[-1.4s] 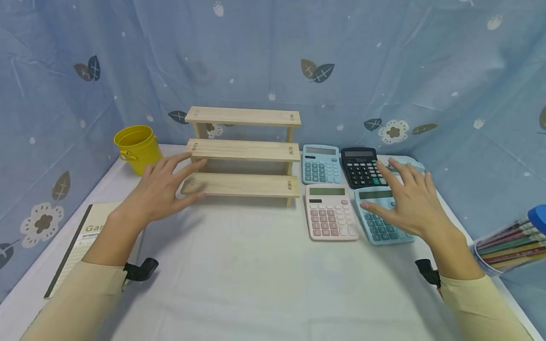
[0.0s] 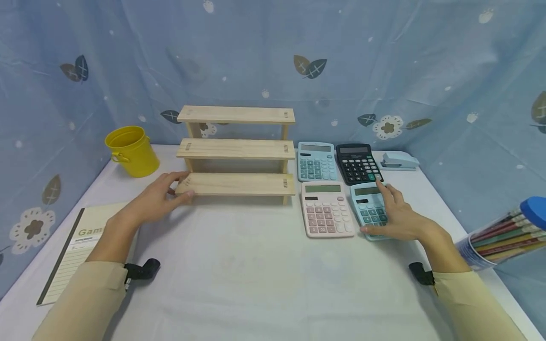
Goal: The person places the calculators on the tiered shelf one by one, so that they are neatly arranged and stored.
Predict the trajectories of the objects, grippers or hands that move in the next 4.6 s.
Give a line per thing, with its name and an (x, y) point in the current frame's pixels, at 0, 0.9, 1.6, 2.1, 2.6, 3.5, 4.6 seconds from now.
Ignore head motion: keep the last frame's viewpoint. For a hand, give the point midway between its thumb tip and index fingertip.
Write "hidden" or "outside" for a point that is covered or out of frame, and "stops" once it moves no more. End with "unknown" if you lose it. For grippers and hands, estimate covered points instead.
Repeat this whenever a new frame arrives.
light blue calculator: (376, 210) (380, 202) (379, 183) (360, 169) (337, 152) (286, 133) (242, 108)
right hand: (372, 205) (384, 199) (388, 182) (365, 170) (342, 153) (291, 133) (241, 105)

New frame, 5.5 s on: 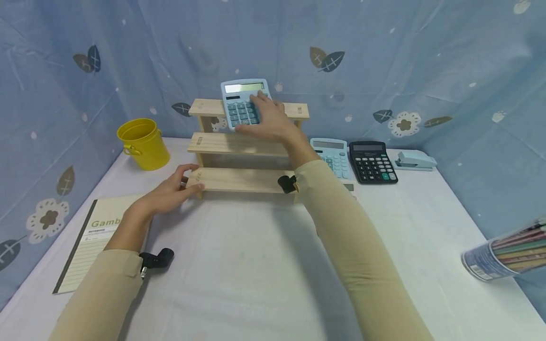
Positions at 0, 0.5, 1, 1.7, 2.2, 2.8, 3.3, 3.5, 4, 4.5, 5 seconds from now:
light blue calculator: (247, 103) (236, 102) (229, 98) stops
right hand: (243, 109) (236, 109) (227, 106) (223, 104) (223, 103) (226, 116) (247, 129) (260, 134) (289, 153) (307, 171) (318, 181)

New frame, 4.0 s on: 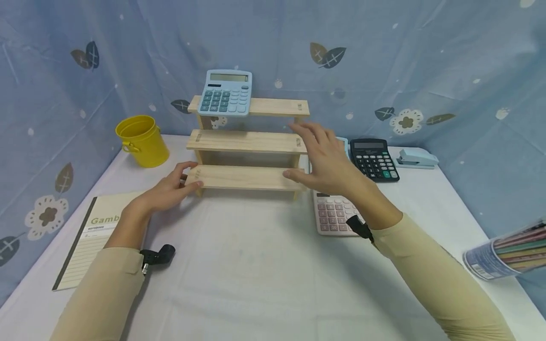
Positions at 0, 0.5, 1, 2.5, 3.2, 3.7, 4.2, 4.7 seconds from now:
pink calculator: (339, 207) (339, 207) (339, 207) (338, 206) (343, 201) (347, 189) (351, 169) (335, 153)
right hand: (288, 150) (307, 169) (318, 179) (329, 205) (346, 202) (355, 189) (358, 172) (344, 156)

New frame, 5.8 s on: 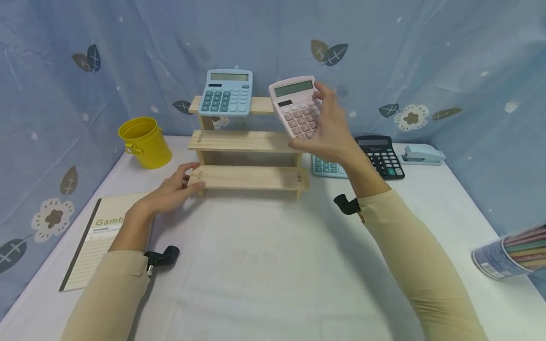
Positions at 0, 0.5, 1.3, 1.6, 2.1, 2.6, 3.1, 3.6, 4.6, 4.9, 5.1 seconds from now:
pink calculator: (299, 109) (285, 103) (282, 98) (278, 95) stops
right hand: (303, 111) (284, 106) (276, 107) (278, 105) (275, 102) (275, 101) (282, 102) (303, 108) (354, 133) (361, 139) (364, 140)

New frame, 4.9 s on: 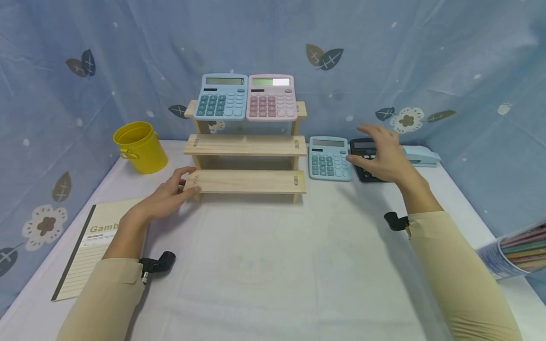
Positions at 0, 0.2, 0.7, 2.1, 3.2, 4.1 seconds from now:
black calculator: (374, 160) (374, 160) (374, 160) (372, 160) (375, 151) (361, 139)
right hand: (356, 142) (360, 143) (368, 145) (371, 157) (377, 149) (364, 143)

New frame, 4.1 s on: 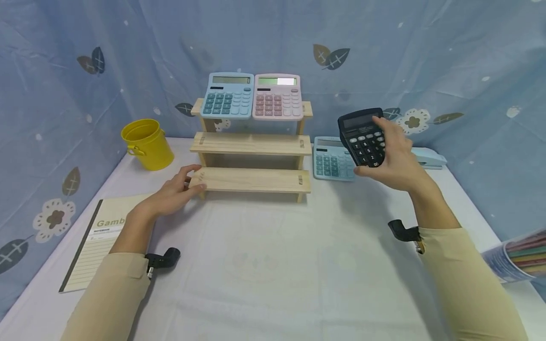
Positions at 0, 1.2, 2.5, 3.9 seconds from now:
black calculator: (367, 139) (317, 151) (259, 167) (240, 144)
right hand: (369, 143) (319, 162) (264, 176) (237, 154)

